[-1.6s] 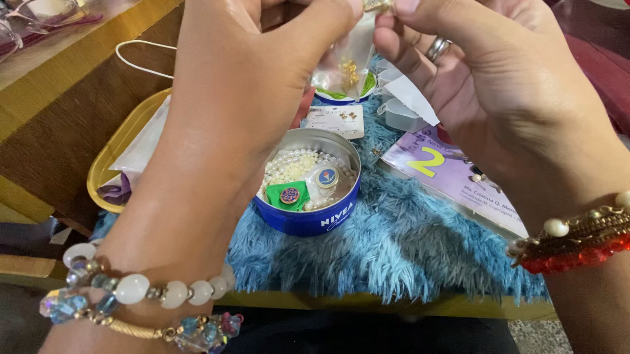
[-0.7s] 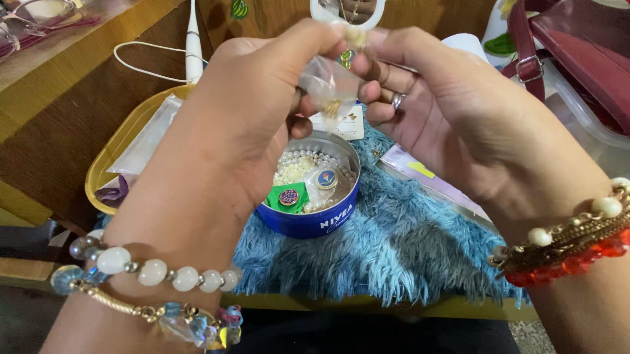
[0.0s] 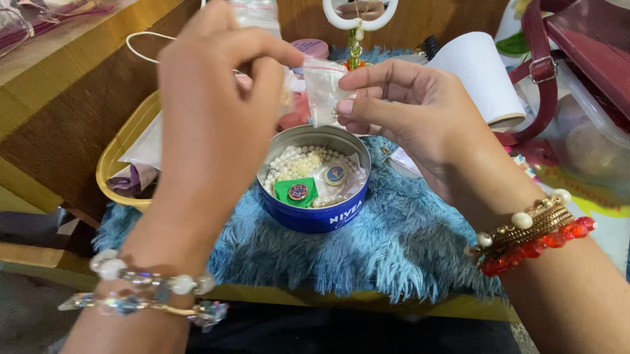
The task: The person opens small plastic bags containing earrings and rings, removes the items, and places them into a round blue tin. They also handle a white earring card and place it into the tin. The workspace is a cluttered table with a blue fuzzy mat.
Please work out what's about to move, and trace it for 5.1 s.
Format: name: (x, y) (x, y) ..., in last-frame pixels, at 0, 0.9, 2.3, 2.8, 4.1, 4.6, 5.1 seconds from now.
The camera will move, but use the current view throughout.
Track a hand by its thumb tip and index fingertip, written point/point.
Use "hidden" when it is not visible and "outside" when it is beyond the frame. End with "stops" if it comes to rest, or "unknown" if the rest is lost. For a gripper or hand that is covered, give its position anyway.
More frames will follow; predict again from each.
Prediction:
clear zip bag for gold earrings: (283, 92) (277, 85) (324, 80) (333, 77) (340, 109) (335, 119) (339, 119)
small zip bag with pale jewelry: (324, 91) (338, 176) (331, 190) stops
left hand: (267, 60)/(290, 58) (285, 99)/(274, 105) (324, 86)/(324, 47) (308, 59)/(301, 41) (345, 86)/(338, 111) (329, 101)/(314, 104) (325, 86)/(336, 71)
right hand: (351, 108)/(344, 90) (345, 163)/(340, 161) (348, 88)/(339, 84) (360, 81)/(348, 74) (342, 104)/(344, 111) (346, 99)/(360, 112) (353, 80)/(366, 75)

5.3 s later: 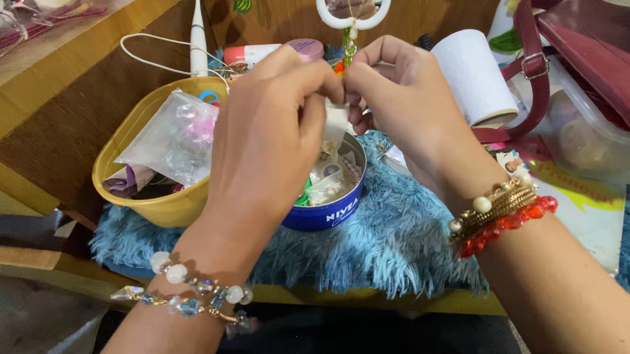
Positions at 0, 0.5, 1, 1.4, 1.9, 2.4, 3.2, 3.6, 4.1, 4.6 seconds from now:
clear zip bag for gold earrings: (335, 126) (344, 74) (348, 73) (374, 75) (378, 75) (397, 64) (353, 94) (346, 86) (345, 95) (335, 101)
small gold earring: hidden hidden hidden hidden (409, 76) (384, 82) (354, 88) (340, 84) (344, 94) (331, 108)
small gold earring: hidden hidden hidden hidden hidden hidden (352, 92) (344, 90) (345, 98) (332, 117)
left hand: (318, 93)/(328, 92) (340, 66)/(330, 74) (330, 58)/(320, 75) (344, 61)/(335, 90) (349, 54)/(354, 80) (353, 57)/(369, 73) (325, 101)/(345, 96) (329, 114)/(336, 95) (325, 117)/(333, 108) (323, 118)/(332, 105)
right hand: (350, 77)/(353, 79) (354, 67)/(333, 119) (371, 70)/(360, 84) (369, 78)/(351, 76) (363, 89)/(346, 70) (377, 71)/(357, 56) (349, 153)/(354, 124) (352, 143)/(353, 104) (355, 142)/(349, 87) (349, 155)/(357, 122)

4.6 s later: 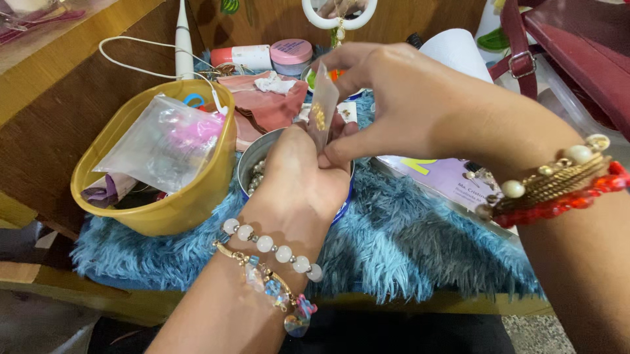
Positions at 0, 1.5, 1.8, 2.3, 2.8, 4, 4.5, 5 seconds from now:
clear zip bag for gold earrings: (322, 106) (341, 105) (318, 84) (329, 90) (345, 79) (362, 74) (386, 106) (382, 166)
small gold earring: (318, 113) (322, 151) (310, 119) hidden hidden hidden (301, 118) (322, 107)
small gold earring: (320, 122) (317, 154) (308, 148) (305, 151) (307, 154) hidden (294, 144) (311, 119)
left hand: (311, 123)/(320, 109) (306, 120)/(330, 105) (306, 119)/(318, 103) (302, 111)/(316, 105) (303, 107)/(317, 105) (325, 106)/(331, 100) (289, 114)/(297, 102) (274, 75)/(333, 75)
right hand: (336, 162)/(344, 128) (349, 71)/(339, 19) (325, 118)/(313, 96) (318, 113)/(320, 111) (343, 83)/(350, 92) (344, 86)/(337, 96) (381, 99)/(379, 82) (370, 112)/(372, 93)

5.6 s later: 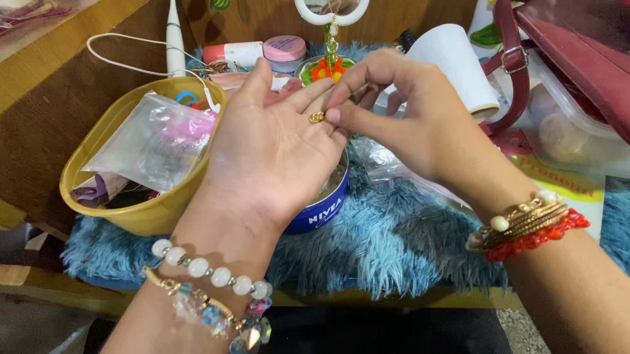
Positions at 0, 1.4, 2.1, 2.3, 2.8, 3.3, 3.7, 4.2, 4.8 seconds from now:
small gold earring: (321, 116) (360, 89) (328, 130) (337, 115) (364, 74) (394, 26) (340, 82) (335, 77) (329, 72)
small gold earring: (315, 119) (307, 119) (306, 123) (299, 130) (324, 128) (311, 125) (321, 127) (319, 125) (326, 121)
left hand: (263, 56)/(346, 75) (252, 71)/(326, 73) (260, 75)/(325, 69) (265, 75)/(330, 63) (266, 82)/(332, 73) (252, 79)/(322, 73) (259, 84)/(322, 82) (264, 58)/(334, 68) (257, 74)/(321, 76)
right hand: (335, 119)/(340, 111) (375, 95)/(353, 92) (332, 112)/(327, 107) (328, 123)/(318, 105) (326, 107)/(328, 104) (404, 42)/(389, 37) (361, 89)/(360, 79) (330, 128)/(329, 110) (346, 73)/(339, 66)

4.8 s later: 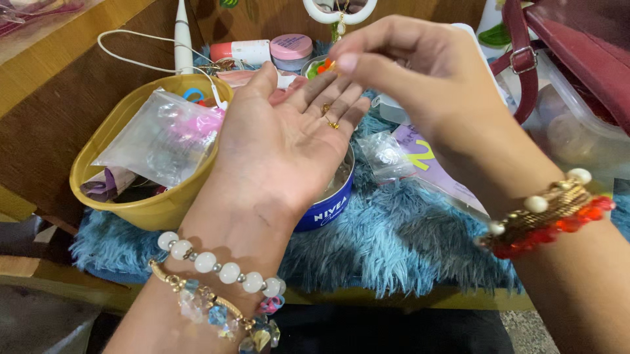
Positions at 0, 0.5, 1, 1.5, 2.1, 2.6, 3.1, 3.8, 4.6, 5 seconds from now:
clear zip bag for gold earrings: (385, 156) (385, 156) (385, 156) (385, 156) (394, 135) (400, 118) (361, 101) (374, 117) (390, 104) (385, 105)
small gold earring: (334, 67) (353, 74) (395, 67) (431, 62) (436, 96) (398, 42) (379, 70) hidden hidden (372, 85)
small gold earring: (330, 117) (325, 115) (317, 112) hidden hidden hidden hidden hidden hidden hidden
left hand: (262, 70)/(326, 73) (260, 68)/(331, 73) (264, 64)/(329, 69) (358, 99)/(360, 87) (389, 159)/(385, 157) (375, 94)/(355, 99) (364, 70)/(355, 83) (362, 68)/(342, 89) (367, 64)/(348, 90) (366, 77)/(343, 85)
right hand: (351, 68)/(344, 61) (374, 69)/(353, 73) (338, 127)/(328, 114) (447, 50)/(434, 53) (452, 86)/(434, 89) (425, 35)/(409, 36) (402, 63)/(385, 63) (373, 79)/(379, 65) (384, 83)/(394, 63) (394, 85)/(386, 70)

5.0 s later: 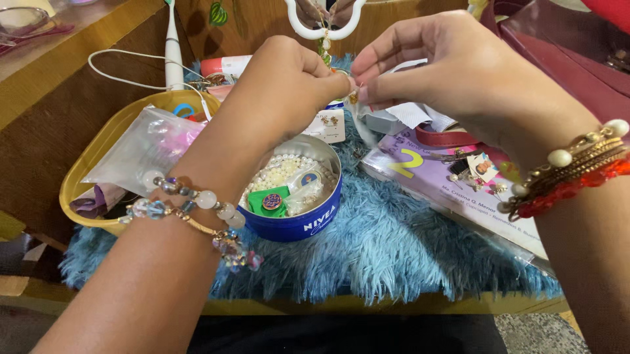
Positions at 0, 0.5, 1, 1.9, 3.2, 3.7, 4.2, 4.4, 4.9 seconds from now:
clear zip bag for gold earrings: (362, 116) (350, 108) (331, 118) (332, 120) (331, 140) (343, 146) (334, 133) (321, 121) (327, 127)
small gold earring: (352, 97) hidden hidden (318, 101) (324, 119) (326, 120) (329, 121) (317, 115) (323, 124)
left hand: (347, 89)/(327, 97) (340, 94)/(309, 100) (339, 95)/(294, 114) (306, 101)/(291, 105) (313, 116)/(303, 119) (318, 130)/(308, 135) (308, 120)/(302, 124) (301, 108)/(294, 119) (305, 117)/(290, 121)
right hand: (374, 97)/(365, 82) (360, 80)/(353, 70) (339, 97)/(332, 81) (336, 107)/(325, 98) (339, 112)/(333, 120) (337, 107)/(333, 110) (340, 92)/(329, 102) (341, 91)/(328, 89) (345, 109)/(333, 93)

